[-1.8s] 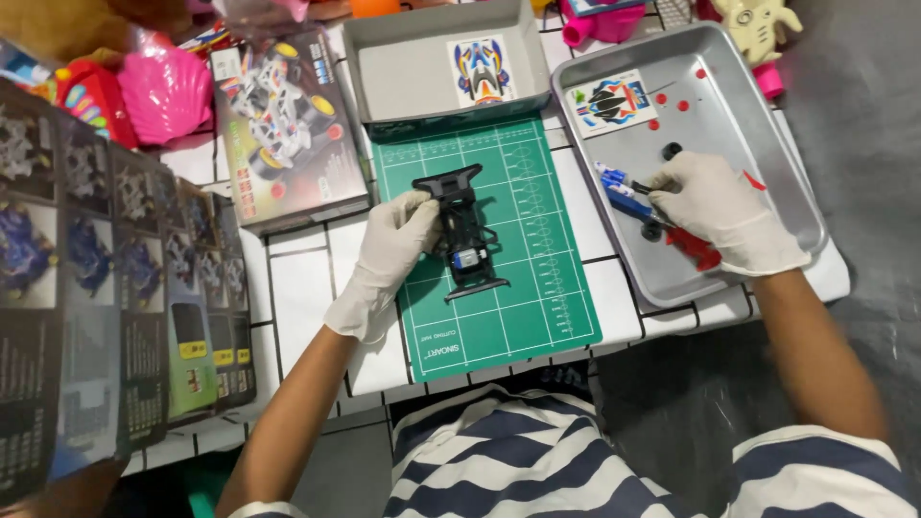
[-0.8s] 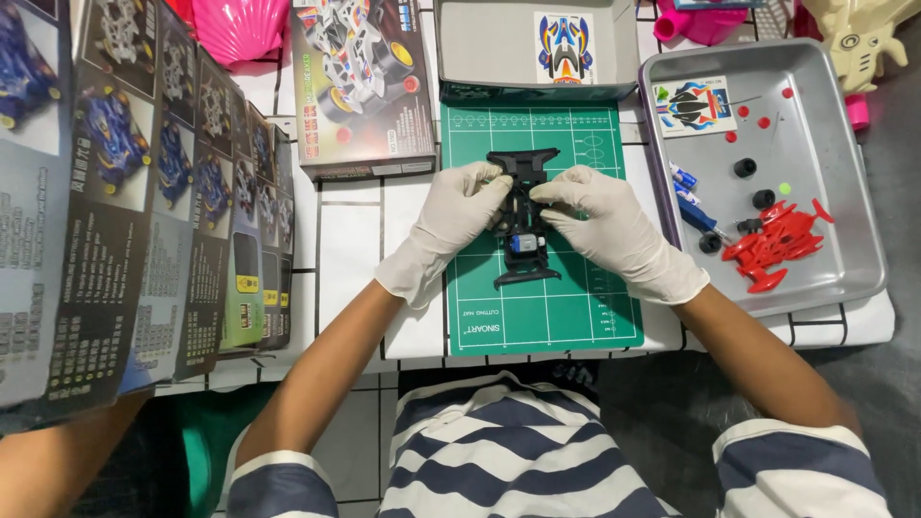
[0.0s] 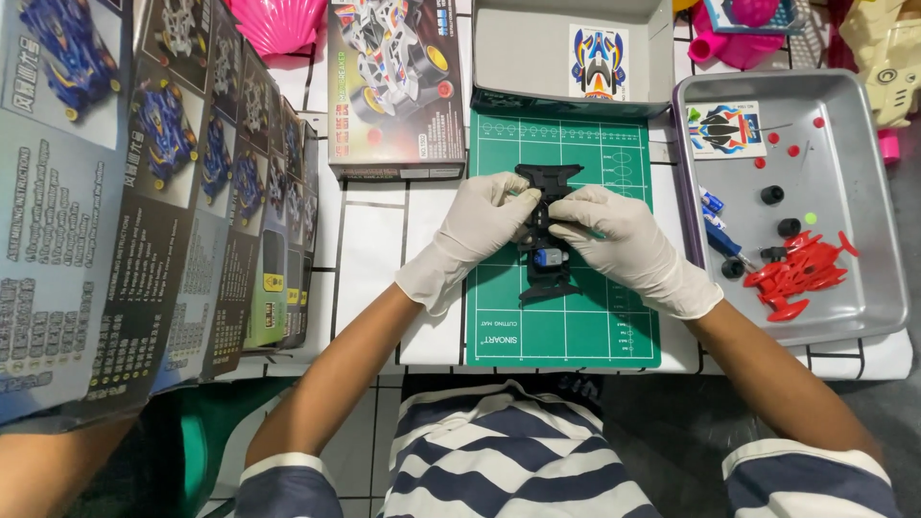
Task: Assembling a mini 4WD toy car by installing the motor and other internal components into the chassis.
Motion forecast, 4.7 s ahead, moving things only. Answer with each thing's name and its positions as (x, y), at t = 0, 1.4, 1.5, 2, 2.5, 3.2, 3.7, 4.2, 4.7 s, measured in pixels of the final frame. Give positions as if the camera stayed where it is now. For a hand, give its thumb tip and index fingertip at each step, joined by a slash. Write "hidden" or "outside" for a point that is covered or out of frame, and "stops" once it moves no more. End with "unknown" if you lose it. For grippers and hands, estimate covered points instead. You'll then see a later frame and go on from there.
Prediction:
black toy car chassis with motor: (547, 230) (556, 206) (557, 206) (550, 206) (522, 188) (529, 248) (536, 259) (528, 254) (529, 252)
left hand: (537, 194)/(537, 200) (560, 214)/(551, 185) (554, 215)/(549, 187) (547, 210)/(539, 191) (523, 193)/(517, 167) (506, 220)/(497, 223) (535, 308)/(514, 214) (529, 286)/(500, 227) (536, 291)/(493, 217)
right hand: (548, 220)/(544, 209) (570, 215)/(573, 201) (566, 216)/(570, 200) (562, 215)/(563, 199) (682, 197)/(680, 169) (741, 234)/(733, 214) (707, 232)/(716, 216) (717, 224)/(719, 209) (722, 225)/(722, 207)

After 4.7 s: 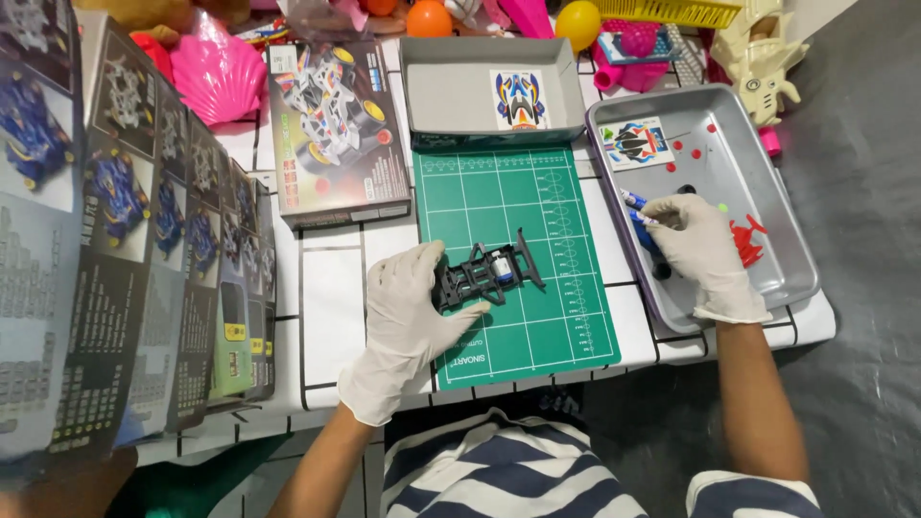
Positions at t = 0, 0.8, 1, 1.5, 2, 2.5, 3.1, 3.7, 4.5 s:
black toy car chassis with motor: (482, 275) (467, 264) (469, 262) (481, 261) (482, 260) (483, 268) stops
blue-handled screwdriver: (645, 235) (645, 235) (645, 235) (656, 233) (793, 161) (764, 152) (770, 166) (730, 193) (734, 163)
left hand: (492, 308)/(441, 245) (466, 294)/(418, 232) (467, 295)/(419, 228) (498, 292)/(459, 218) (498, 294)/(455, 233) (488, 306)/(444, 231) (494, 304)/(445, 235) (483, 303)/(463, 245) (490, 310)/(460, 248)
right hand: (648, 226)/(645, 211) (643, 219)/(631, 197) (651, 220)/(640, 201) (657, 248)/(657, 242) (770, 153)/(789, 167) (732, 148)/(714, 163) (745, 159)/(712, 169) (699, 211)/(683, 195) (727, 188)/(743, 187)

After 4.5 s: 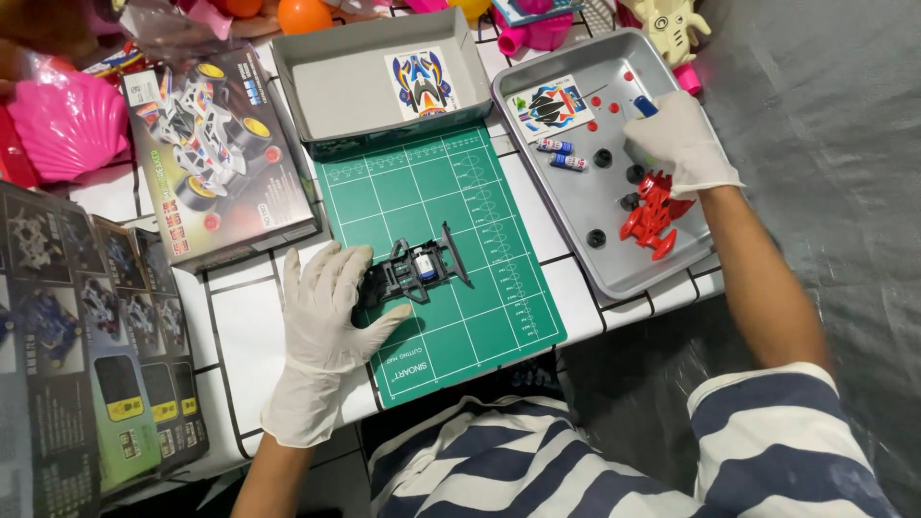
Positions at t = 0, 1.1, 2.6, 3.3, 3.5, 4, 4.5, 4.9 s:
blue-handled screwdriver: (646, 107) hidden (634, 184) stops
black toy wheel: (603, 158) (602, 154) (427, 300) (390, 311) (392, 311) (392, 313) (390, 319) (402, 316)
thin metal axle: hidden hidden (469, 228) (403, 317) (405, 313) (401, 322) (402, 326) (417, 323)
left hand: (413, 311)/(368, 253) (411, 303)/(368, 246) (429, 297)/(418, 281) (399, 312)/(374, 297) (396, 311)/(375, 295) (398, 318)/(373, 303) (384, 326)/(374, 324) (401, 330)/(387, 325)
right hand: (645, 133)/(659, 130) (617, 137)/(633, 122) (460, 330)/(441, 258) (436, 312)/(413, 303) (433, 321)/(412, 305) (431, 328)/(411, 309) (436, 336)/(414, 319) (459, 335)/(431, 315)

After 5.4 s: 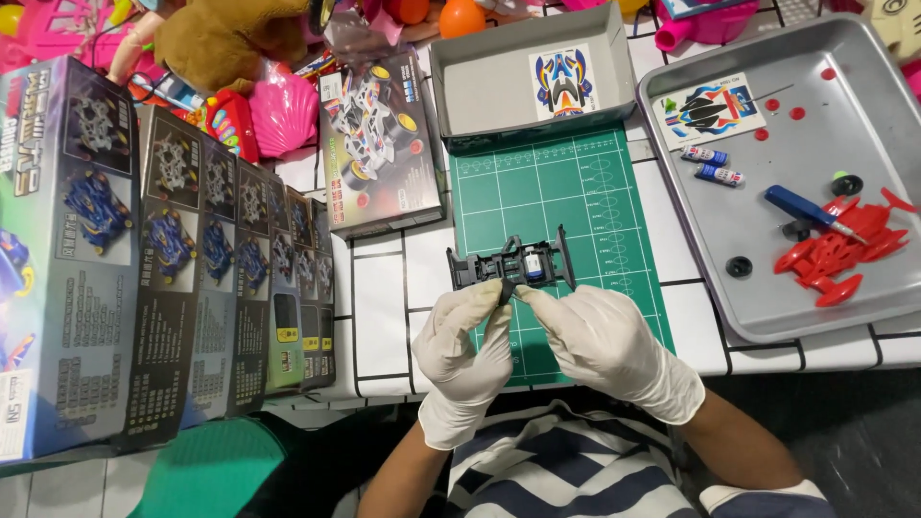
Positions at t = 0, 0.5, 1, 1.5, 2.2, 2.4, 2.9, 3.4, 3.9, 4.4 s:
black toy car chassis with motor: (509, 266) (509, 266) (509, 266) (520, 272) (524, 271) stops
black toy wheel: (505, 291) (515, 327) (572, 340) (595, 327) (567, 310) (568, 305) (565, 303) (565, 298) (561, 299) (553, 303)
thin metal axle: (515, 292) (519, 308) (545, 304) (568, 300) (554, 281) (554, 273) (552, 271) (553, 267) (549, 270) (545, 279)
left hand: (506, 296)/(494, 297) (517, 336)/(498, 280) (571, 350)/(563, 328) (553, 318)/(510, 240) (545, 309)/(511, 251) (549, 308)/(510, 252) (548, 305)/(509, 252) (545, 304)/(509, 251) (546, 297)/(508, 246) (546, 305)/(510, 249)
right hand: (556, 305)/(522, 291) (546, 300)/(527, 308) (565, 340)/(564, 327) (588, 325)/(575, 317) (568, 309)/(556, 298) (572, 305)/(557, 291) (570, 301)/(556, 289) (568, 298)/(555, 286) (570, 306)/(555, 279) (861, 172)/(817, 187)

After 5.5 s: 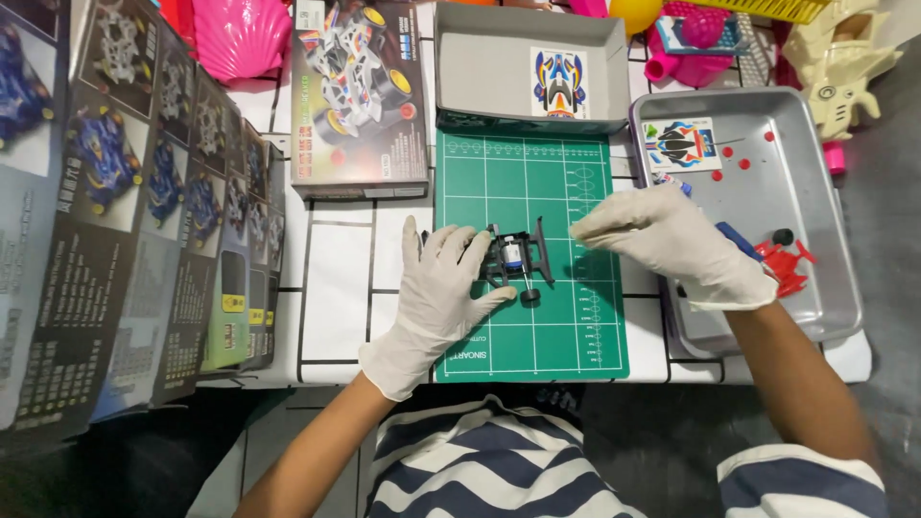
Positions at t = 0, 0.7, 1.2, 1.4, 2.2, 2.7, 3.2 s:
left hand: (520, 294)/(487, 234) (510, 296)/(481, 235) (510, 296)/(483, 234) (497, 262)/(486, 227) (507, 239)/(507, 239) (494, 244)/(506, 246) (502, 278)/(510, 237)
right hand: (584, 250)/(573, 235) (522, 237)/(490, 223) (525, 233)/(508, 225) (537, 280)/(533, 263) (522, 299)/(529, 282) (528, 298)/(541, 278) (531, 297)/(545, 279)

